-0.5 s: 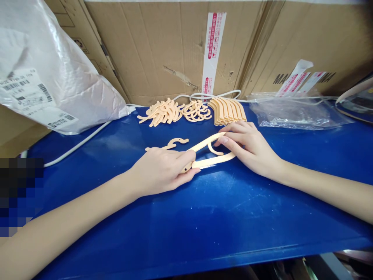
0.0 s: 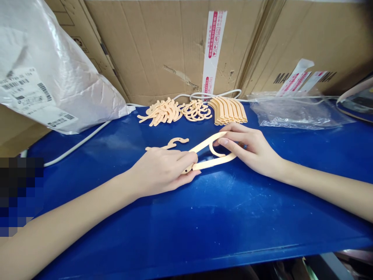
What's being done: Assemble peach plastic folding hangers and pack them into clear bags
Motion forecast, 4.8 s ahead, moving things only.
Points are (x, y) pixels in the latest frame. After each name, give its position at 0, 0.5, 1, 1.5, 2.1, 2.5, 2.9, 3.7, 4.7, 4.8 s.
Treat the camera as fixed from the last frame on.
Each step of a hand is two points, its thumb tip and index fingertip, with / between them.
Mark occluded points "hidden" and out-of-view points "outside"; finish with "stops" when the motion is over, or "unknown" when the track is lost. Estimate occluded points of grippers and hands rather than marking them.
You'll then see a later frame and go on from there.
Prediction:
peach folding hanger frame: (214, 150) (217, 148) (216, 145) (216, 145) (218, 143) (221, 143) (220, 144) (209, 145) (206, 164) (201, 169)
peach plastic hanger hook piece: (186, 169) (187, 166) (186, 138) (199, 148) (203, 151) (205, 156) (208, 160) hidden (211, 163) (207, 171)
left hand: (199, 168)/(190, 167) (194, 165)/(194, 162) (189, 165)/(194, 167) (186, 157)/(198, 159) (186, 160)/(198, 162) (198, 173)/(197, 170) (197, 172)/(194, 174) (190, 156)/(197, 153) (188, 161)/(201, 163) (188, 161)/(199, 166)
right hand: (221, 142)/(217, 150) (222, 134)/(228, 147) (222, 137)/(216, 137) (222, 138)/(214, 139) (224, 135)/(217, 133) (223, 134)/(217, 129) (222, 134)/(218, 132) (218, 148)/(212, 147) (216, 159)/(207, 153) (216, 158)/(207, 151)

